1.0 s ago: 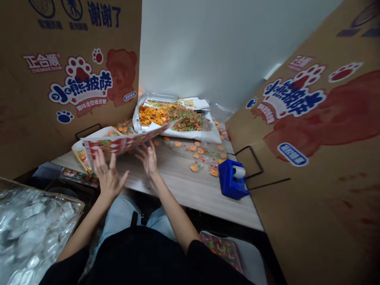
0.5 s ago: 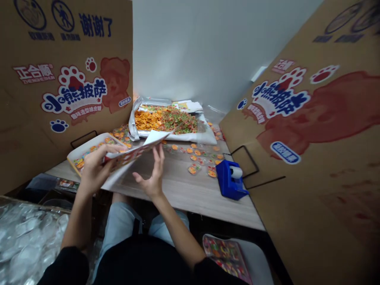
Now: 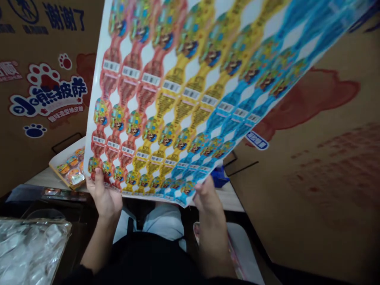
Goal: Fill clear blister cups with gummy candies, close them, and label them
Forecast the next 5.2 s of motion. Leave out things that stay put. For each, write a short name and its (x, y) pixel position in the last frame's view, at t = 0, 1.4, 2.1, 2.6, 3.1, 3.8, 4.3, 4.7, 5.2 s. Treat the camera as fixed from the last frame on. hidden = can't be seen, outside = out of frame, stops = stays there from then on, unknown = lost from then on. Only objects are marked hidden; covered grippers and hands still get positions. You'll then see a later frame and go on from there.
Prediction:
sheet of colorful sticker labels: (181, 107) (197, 187) (162, 200) (162, 204) (163, 204) (163, 205) (164, 203) (162, 201) (162, 201)
red sticker label: hidden (134, 156) (136, 170) (141, 171) (142, 170) (143, 167) (172, 154) (161, 148) (159, 153)
clear blister cup filled with gummies: hidden hidden (141, 145) (141, 145) (141, 145) (141, 145) (141, 145) (142, 144) (151, 151)

